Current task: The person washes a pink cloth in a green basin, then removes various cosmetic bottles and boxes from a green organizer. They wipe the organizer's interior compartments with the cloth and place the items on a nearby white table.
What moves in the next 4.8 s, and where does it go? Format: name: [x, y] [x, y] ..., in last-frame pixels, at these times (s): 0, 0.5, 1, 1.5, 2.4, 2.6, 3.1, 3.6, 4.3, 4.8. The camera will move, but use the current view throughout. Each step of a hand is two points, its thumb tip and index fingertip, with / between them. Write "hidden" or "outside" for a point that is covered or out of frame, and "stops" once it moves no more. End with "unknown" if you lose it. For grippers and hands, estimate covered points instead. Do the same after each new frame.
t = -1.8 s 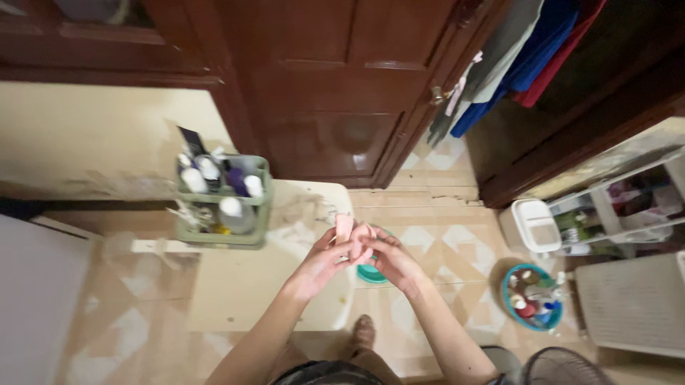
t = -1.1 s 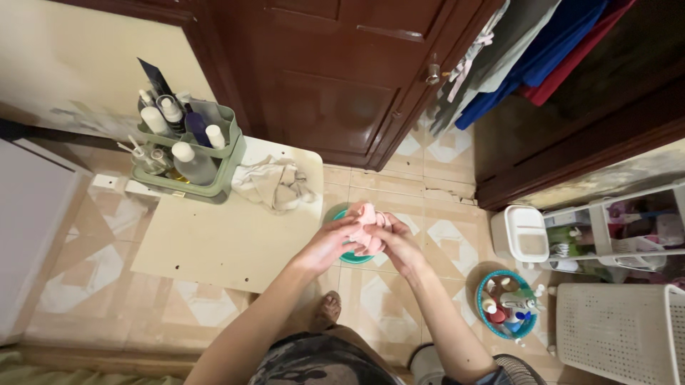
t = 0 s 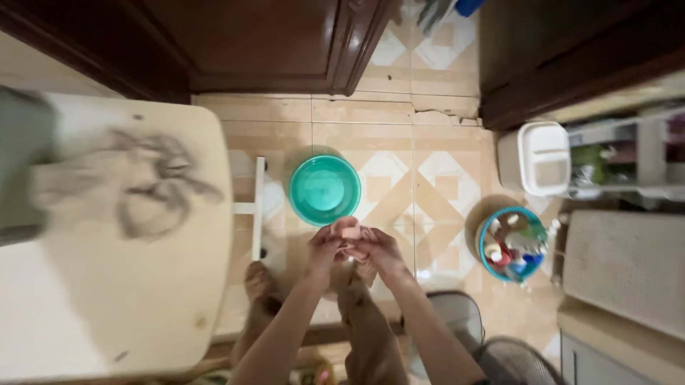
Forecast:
pink cloth: [348, 235] [341, 216] [339, 213] [337, 209] [335, 208] [335, 215] [331, 208] [339, 190] [330, 217] hidden
left hand: [342, 239]/[345, 227] [341, 215]/[328, 210] [333, 222]/[336, 209] [339, 207]/[334, 199] [334, 212]/[329, 201] [326, 210]/[326, 213] [307, 205]/[312, 200] [339, 185]/[335, 189] [326, 204]/[323, 203] [328, 197]/[340, 210]
right hand: [357, 243]/[354, 233] [345, 227]/[349, 219] [342, 222]/[343, 213] [339, 207]/[330, 202] [337, 210]/[335, 200] [334, 212]/[339, 221] [350, 194]/[344, 197] [347, 189]/[335, 189] [335, 213]/[327, 212] [340, 195]/[332, 204]

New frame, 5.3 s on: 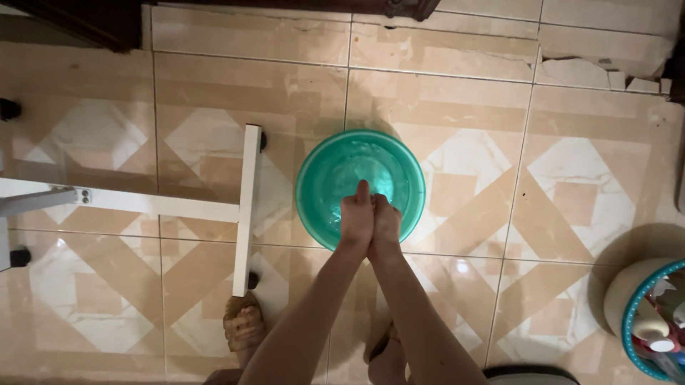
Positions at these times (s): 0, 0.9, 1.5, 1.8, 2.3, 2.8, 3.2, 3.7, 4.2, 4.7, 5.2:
pink cloth: hidden [385, 245] outside outside outside outside outside outside outside outside outside
left hand: [365, 182]/[375, 207] [371, 276]/[362, 237] unknown
right hand: [378, 196]/[366, 200] [406, 242]/[370, 229] outside unknown

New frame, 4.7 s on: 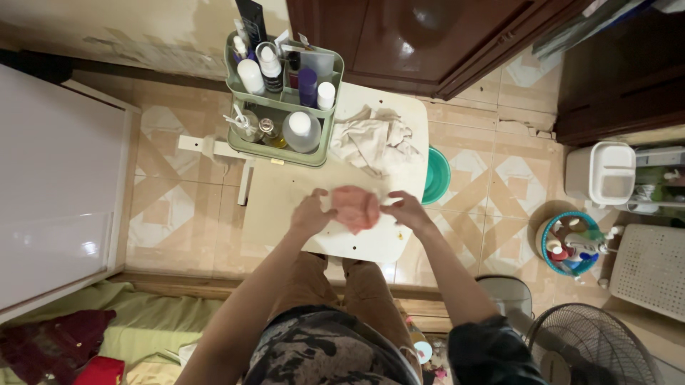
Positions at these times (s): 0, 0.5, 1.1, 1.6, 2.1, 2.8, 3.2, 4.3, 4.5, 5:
beige cloth: [374, 142] [379, 139] [350, 184] [269, 208] [258, 203] stops
green divided organizer tray: [284, 75] [284, 75] [284, 75] [284, 75] [284, 75] [271, 68] [271, 60] [339, 70] [380, 87] [430, 151]
small white bottle: [250, 75] [250, 75] [250, 75] [250, 75] [250, 75] [250, 75] [250, 75] [290, 53] [341, 72] [416, 156]
purple dropper bottle: [241, 49] [241, 49] [241, 49] [241, 49] [241, 49] [241, 49] [241, 49] [298, 44] [342, 58] [400, 131]
black bottle with white pump and clear cap: [271, 65] [271, 65] [271, 65] [271, 65] [271, 65] [271, 65] [271, 65] [333, 55] [375, 69] [423, 139]
black cosmetic tube: [252, 21] [252, 21] [252, 21] [252, 21] [252, 21] [252, 21] [252, 21] [326, 6] [374, 22] [425, 105]
left hand: [338, 212]/[328, 191] [370, 165]/[369, 144] [340, 194]/[343, 186] [258, 221]/[244, 205] [204, 155]/[204, 146] [234, 72]/[230, 49] [235, 58]/[235, 45] [284, 51]/[282, 52] [322, 60]/[317, 67] [370, 129]/[372, 115]
right hand: [381, 209]/[389, 196] [392, 172]/[402, 156] [377, 197]/[367, 173] [295, 216]/[293, 192] [357, 171]/[356, 163] [343, 66]/[340, 69] [338, 64]/[333, 70] [404, 79]/[393, 84] [437, 100]/[426, 98] [473, 155]/[464, 152]

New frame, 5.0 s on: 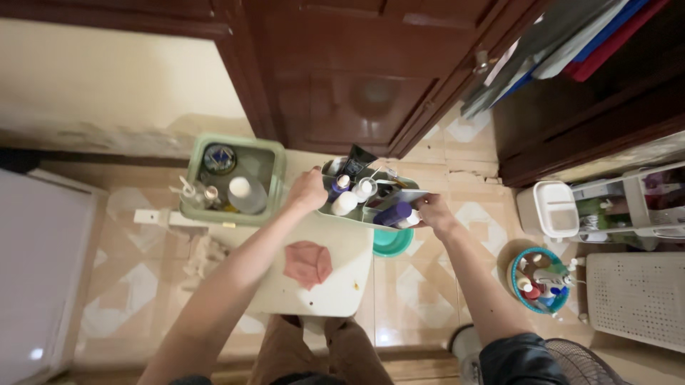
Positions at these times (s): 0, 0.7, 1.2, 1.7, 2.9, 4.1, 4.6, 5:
green divided organizer tray: [371, 200] [353, 217] [349, 171] [347, 167] [341, 164] stops
small white bottle: [344, 203] [327, 227] [328, 179] [325, 179] [322, 176] [297, 195] hidden hidden
purple dropper bottle: [340, 186] [323, 211] [324, 165] [320, 166] [316, 165] [316, 165] [316, 165] [321, 161]
black bottle with white pump and clear cap: [364, 190] [343, 214] [342, 167] [337, 167] [332, 164] stops
black cosmetic tube: [358, 161] [335, 194] [333, 143] [329, 143] [322, 140] stops
left hand: [317, 188]/[319, 175] [303, 216]/[303, 200] [306, 172]/[305, 161] [304, 173]/[301, 162] [314, 186]/[318, 172] [289, 217]/[290, 195] [297, 191]/[298, 181] [317, 153]/[314, 148]
right hand: [417, 200]/[409, 199] [393, 217]/[386, 211] [392, 171]/[386, 167] [386, 166]/[382, 164] [337, 189]/[329, 175] [313, 200]/[305, 190] [328, 182]/[324, 174] [324, 159]/[323, 150]

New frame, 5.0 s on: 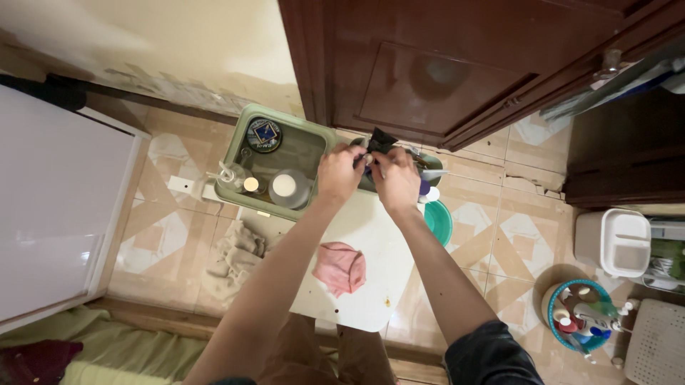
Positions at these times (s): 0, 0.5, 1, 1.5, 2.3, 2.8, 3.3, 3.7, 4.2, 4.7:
purple dropper bottle: [367, 163] [367, 164] [366, 176] [344, 213] [327, 214] stops
black bottle with white pump and clear cap: [379, 170] [379, 170] [379, 170] [379, 170] [379, 170] [379, 170] [383, 167] [378, 170] [366, 186] [354, 195]
left hand: [366, 159]/[364, 152] [367, 160]/[365, 157] [363, 176]/[363, 169] [341, 212]/[342, 205] [326, 216]/[326, 205] [330, 218]/[333, 201] [379, 167]/[371, 164] [375, 169]/[372, 163] [362, 185]/[360, 179] [351, 192]/[350, 188]
right hand: [372, 168]/[374, 156] [369, 165]/[372, 159] [368, 178]/[369, 169] [347, 213]/[347, 206] [335, 218]/[335, 209] [366, 202]/[366, 191] [387, 181]/[397, 161] [386, 175]/[386, 166] [381, 193]/[380, 185] [363, 203]/[363, 195]

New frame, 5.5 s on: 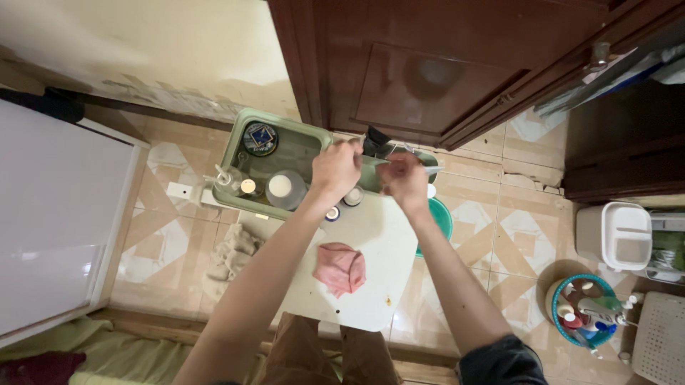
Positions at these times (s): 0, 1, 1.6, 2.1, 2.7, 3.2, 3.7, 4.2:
black cosmetic tube: [375, 140] [379, 142] [378, 183] [347, 220] [350, 219] [350, 215] stops
left hand: [357, 159]/[359, 153] [377, 129]/[377, 123] [369, 170]/[372, 163] [335, 220]/[339, 212] [334, 222]/[339, 214] [339, 224]/[343, 210] [344, 179]/[347, 171] [354, 155]/[358, 142]
right hand: [379, 171]/[388, 160] [390, 145]/[395, 133] [389, 184]/[393, 171] [356, 228]/[353, 215] [357, 228]/[354, 215] [359, 225]/[356, 207] [374, 183]/[372, 176] [369, 165]/[368, 139]

